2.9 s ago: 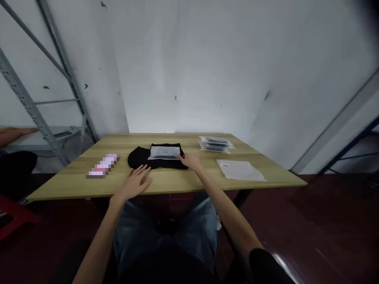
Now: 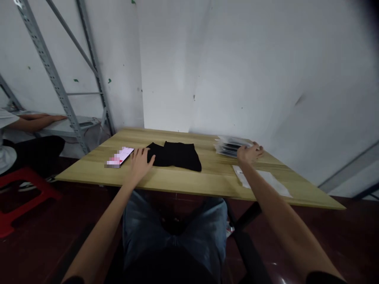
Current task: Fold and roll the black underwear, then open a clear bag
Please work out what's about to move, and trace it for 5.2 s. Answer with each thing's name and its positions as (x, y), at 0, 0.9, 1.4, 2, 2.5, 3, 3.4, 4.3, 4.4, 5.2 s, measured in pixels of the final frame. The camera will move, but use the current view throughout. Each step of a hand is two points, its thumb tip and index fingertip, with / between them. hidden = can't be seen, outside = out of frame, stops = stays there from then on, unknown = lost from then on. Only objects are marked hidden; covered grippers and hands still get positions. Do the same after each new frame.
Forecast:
black underwear: (174, 156) (174, 156) (174, 156) (174, 156) (176, 161) (177, 161) (176, 158) (173, 163) stops
empty clear plastic bag: (264, 181) (264, 181) (263, 181) (241, 177) (248, 180) stops
left hand: (154, 155)/(151, 150) (151, 147)/(145, 144) (165, 168)/(165, 163) (164, 170)/(166, 168) (166, 143)/(167, 142) (170, 150)/(169, 143) (166, 147)/(167, 139) (154, 151)/(153, 147) (151, 150)/(154, 144) (144, 170)/(147, 172)
right hand: (246, 147)/(253, 143) (210, 166)/(209, 161) (228, 175)/(229, 167) (221, 178)/(219, 177) (200, 154)/(200, 151) (196, 153)/(195, 149) (202, 153)/(198, 148) (194, 163)/(192, 159) (194, 162)/(192, 159) (207, 178)/(202, 178)

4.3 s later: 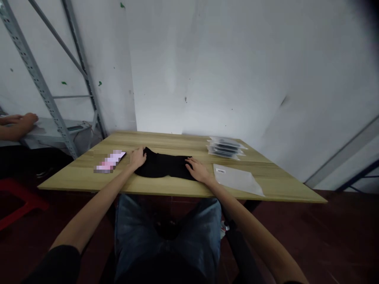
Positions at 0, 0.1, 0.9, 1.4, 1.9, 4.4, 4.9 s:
left hand: (146, 153)/(146, 150) (143, 152)/(146, 146) (135, 174)/(139, 176) (141, 159)/(141, 156) (145, 153)/(138, 150) (171, 144)/(167, 146) (159, 156)/(154, 164)
right hand: (187, 164)/(185, 160) (187, 163)/(184, 160) (199, 179)/(194, 179) (198, 158)/(194, 158) (179, 158)/(179, 151) (179, 161)/(182, 153) (165, 170)/(169, 161)

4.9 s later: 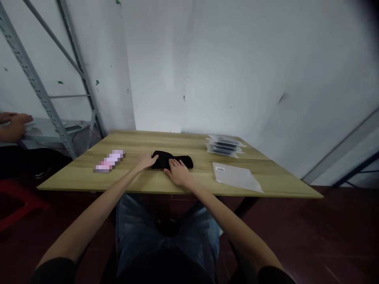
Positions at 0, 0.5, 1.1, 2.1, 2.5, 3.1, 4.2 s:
empty clear plastic bag: (236, 177) (236, 177) (236, 177) (236, 177) (236, 177) (236, 177) (200, 178)
left hand: (158, 155)/(154, 163) (162, 145)/(160, 144) (168, 164)/(163, 156) (170, 164)/(173, 156) (170, 160)/(173, 155) (170, 163)/(173, 154) (175, 180)/(176, 178)
right hand: (165, 169)/(168, 160) (173, 160)/(177, 151) (178, 166)/(181, 156) (171, 160)/(172, 154) (172, 158)/(174, 152) (198, 171)/(202, 163) (177, 180)/(175, 178)

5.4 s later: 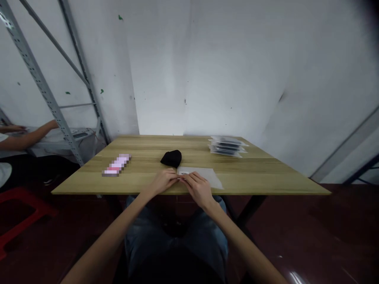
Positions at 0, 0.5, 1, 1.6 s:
empty clear plastic bag: (200, 177) (192, 165) (193, 170) (191, 168)
left hand: (179, 179)/(182, 179) (171, 166)/(176, 164) (176, 171)/(176, 171) (179, 176)/(177, 176)
right hand: (182, 179)/(180, 178) (213, 164)/(211, 166) (212, 165)/(210, 166) (207, 167)/(205, 167)

